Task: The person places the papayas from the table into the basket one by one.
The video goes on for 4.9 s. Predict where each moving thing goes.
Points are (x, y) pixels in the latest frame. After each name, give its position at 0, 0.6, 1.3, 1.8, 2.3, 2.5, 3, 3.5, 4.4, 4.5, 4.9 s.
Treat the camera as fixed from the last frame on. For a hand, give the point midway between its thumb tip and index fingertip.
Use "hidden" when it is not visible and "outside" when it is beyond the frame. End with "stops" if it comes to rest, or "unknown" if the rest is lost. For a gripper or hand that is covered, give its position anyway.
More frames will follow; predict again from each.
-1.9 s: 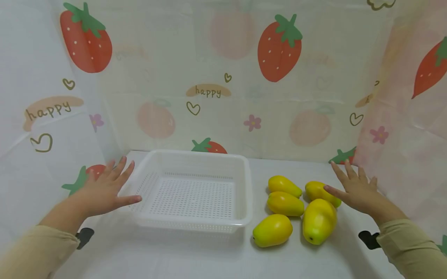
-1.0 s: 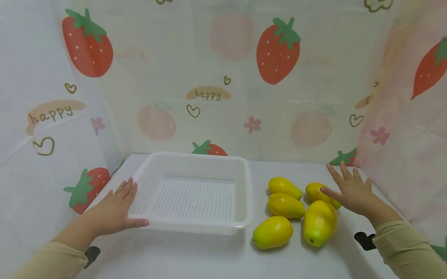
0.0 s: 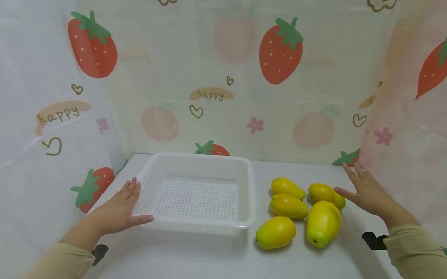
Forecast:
small yellow papaya: (326, 195) (326, 195) (326, 195) (326, 195) (326, 194) (327, 194) (327, 193) (330, 184) (298, 161) (294, 159) (273, 155)
right hand: (329, 174) (336, 179) (328, 190) (323, 192) (324, 194) (325, 194) (327, 192) (330, 182) (302, 160) (298, 159) (278, 155)

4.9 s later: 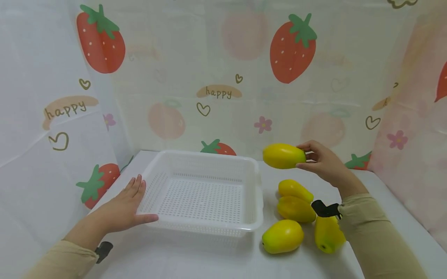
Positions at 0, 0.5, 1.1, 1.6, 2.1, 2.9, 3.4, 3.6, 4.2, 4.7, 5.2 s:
small yellow papaya: (284, 156) (262, 154) (239, 158) (222, 166) (213, 179) (207, 193) (226, 206) stops
right hand: (287, 156) (268, 153) (246, 156) (229, 162) (221, 172) (214, 182) (214, 178) (215, 176) (227, 164) (248, 156) (273, 156)

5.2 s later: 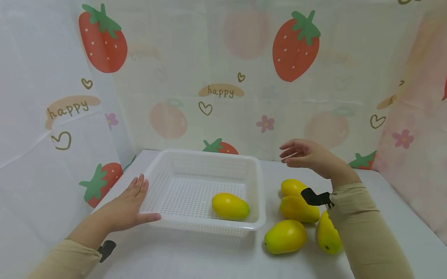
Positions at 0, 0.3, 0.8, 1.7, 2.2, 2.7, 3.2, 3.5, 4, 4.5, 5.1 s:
large yellow papaya: (331, 232) (331, 232) (331, 232) (331, 232) (338, 229) (337, 228) (336, 228) (333, 228) (331, 229) (325, 226) (325, 225)
right hand: (276, 155) (297, 160) (320, 172) (324, 200) (327, 202) (331, 206) (336, 215) (334, 214) (332, 216) (329, 214) (326, 212)

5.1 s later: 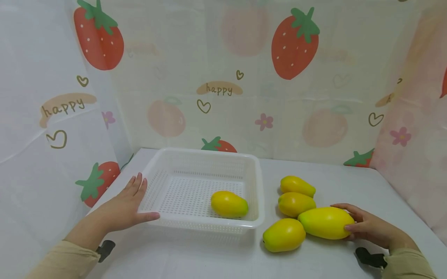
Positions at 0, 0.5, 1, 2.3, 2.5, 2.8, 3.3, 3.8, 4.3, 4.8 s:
large yellow papaya: (326, 223) (328, 225) (334, 223) (301, 169) (288, 165) (272, 160) (248, 155) (230, 160) (226, 163) (226, 172)
right hand: (325, 210) (327, 212) (333, 211) (304, 164) (292, 159) (277, 155) (253, 151) (235, 155) (231, 157) (229, 165)

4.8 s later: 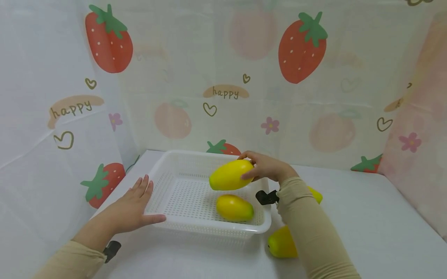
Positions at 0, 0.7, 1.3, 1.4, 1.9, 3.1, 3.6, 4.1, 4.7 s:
large yellow papaya: (232, 175) (225, 186) stops
right hand: (235, 168) (237, 166) (240, 164) (241, 163) (254, 160) (290, 189) (295, 209) (294, 223) (289, 232)

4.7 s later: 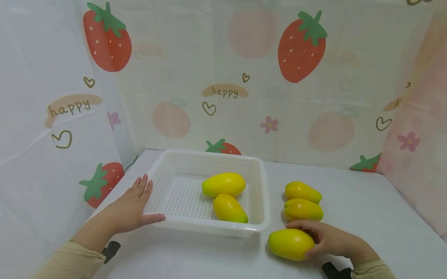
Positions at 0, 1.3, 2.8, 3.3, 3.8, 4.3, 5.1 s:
medium yellow papaya: (291, 244) (298, 232) (261, 179) (247, 178) (242, 184) (236, 198) (236, 198)
right hand: (288, 231) (296, 222) (260, 175) (246, 173) (240, 178) (237, 177) (241, 171)

